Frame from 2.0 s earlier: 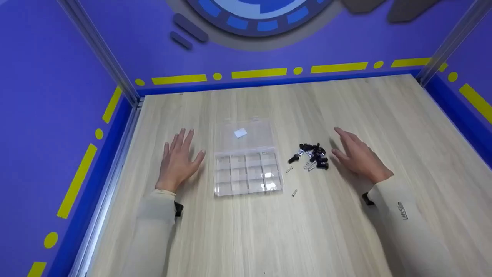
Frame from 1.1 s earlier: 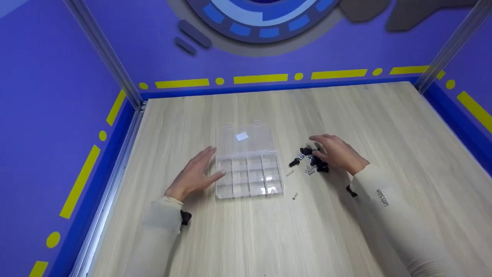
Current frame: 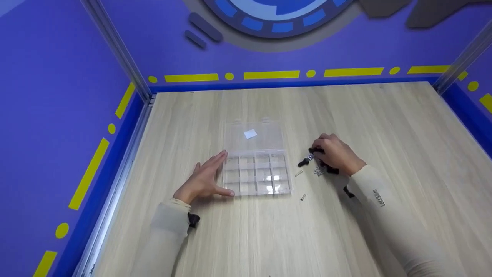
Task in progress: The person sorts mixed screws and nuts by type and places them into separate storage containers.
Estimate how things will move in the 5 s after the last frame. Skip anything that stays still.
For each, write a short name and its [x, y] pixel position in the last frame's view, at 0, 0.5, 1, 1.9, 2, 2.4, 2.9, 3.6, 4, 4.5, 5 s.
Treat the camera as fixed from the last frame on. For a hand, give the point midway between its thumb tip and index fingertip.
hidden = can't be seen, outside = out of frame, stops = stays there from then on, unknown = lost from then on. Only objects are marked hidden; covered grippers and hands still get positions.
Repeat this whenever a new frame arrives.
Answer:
black wing nut: [317, 150] [318, 149] [316, 146] [317, 140] [317, 139] [315, 139] [311, 139] [272, 148] [262, 153] [254, 161] [249, 166]
right hand: [316, 154] [317, 154] [317, 151] [321, 144] [321, 143] [317, 143] [312, 144] [274, 151] [264, 158] [254, 166] [250, 171]

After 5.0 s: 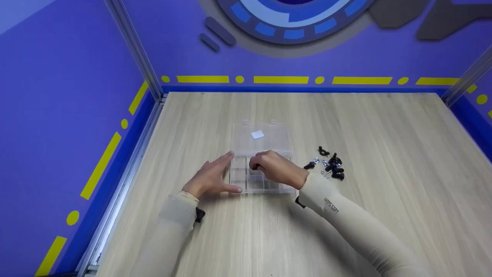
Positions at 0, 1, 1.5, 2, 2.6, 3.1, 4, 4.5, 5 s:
right hand: [256, 171] [255, 175] [253, 174] [266, 167] [298, 163] [311, 162] [325, 159] stops

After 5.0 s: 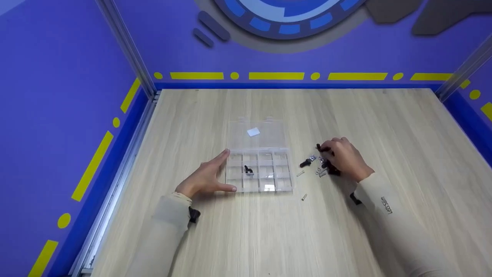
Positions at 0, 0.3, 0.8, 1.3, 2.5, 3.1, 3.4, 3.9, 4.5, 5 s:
black wing nut: [321, 148] [321, 148] [320, 147] [305, 144] [256, 163] [252, 167] stops
right hand: [324, 154] [324, 154] [324, 153] [308, 149] [263, 165] [257, 170] [256, 171] [257, 173] [258, 173] [261, 164]

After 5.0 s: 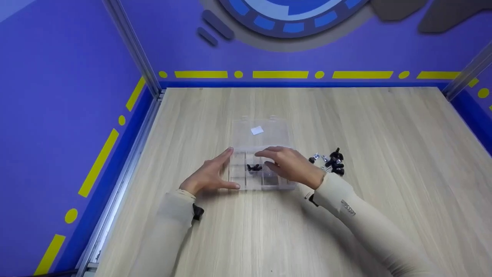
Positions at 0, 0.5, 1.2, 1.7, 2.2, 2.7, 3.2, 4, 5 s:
black wing nut: [337, 153] [337, 153] [337, 153] [338, 154] [339, 152] [338, 148] [328, 143] [301, 140] [271, 151]
right hand: [264, 162] [303, 153] [334, 154] [337, 158] [337, 157] [337, 152] [330, 148] [302, 145] [270, 154]

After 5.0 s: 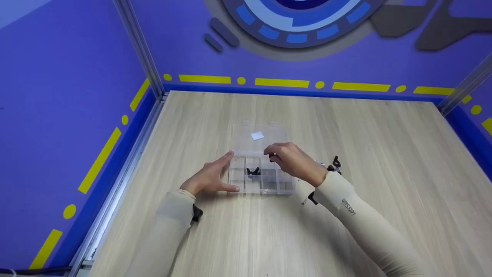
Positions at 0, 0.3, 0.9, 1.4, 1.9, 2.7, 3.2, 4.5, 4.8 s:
black wing nut: [272, 155] [263, 164] [256, 169] stops
right hand: [270, 159] [265, 163] [259, 167] [258, 169] [259, 173] [262, 178] [265, 174] [334, 160] [339, 163]

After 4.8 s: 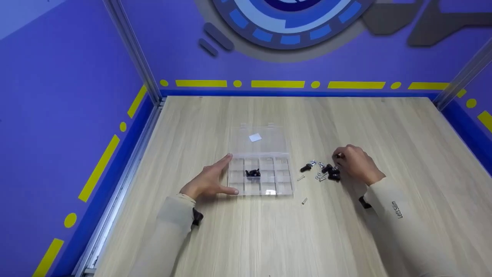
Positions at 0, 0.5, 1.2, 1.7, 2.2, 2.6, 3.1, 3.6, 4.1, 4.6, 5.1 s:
black wing nut: [340, 156] [341, 156] [340, 157] [340, 157] [341, 157] [341, 158] [326, 153] [305, 151] [284, 155] [274, 162] [261, 168]
right hand: [337, 161] [339, 162] [340, 163] [340, 162] [342, 162] [339, 162] [326, 157] [308, 153] [285, 156] [274, 164] [266, 170]

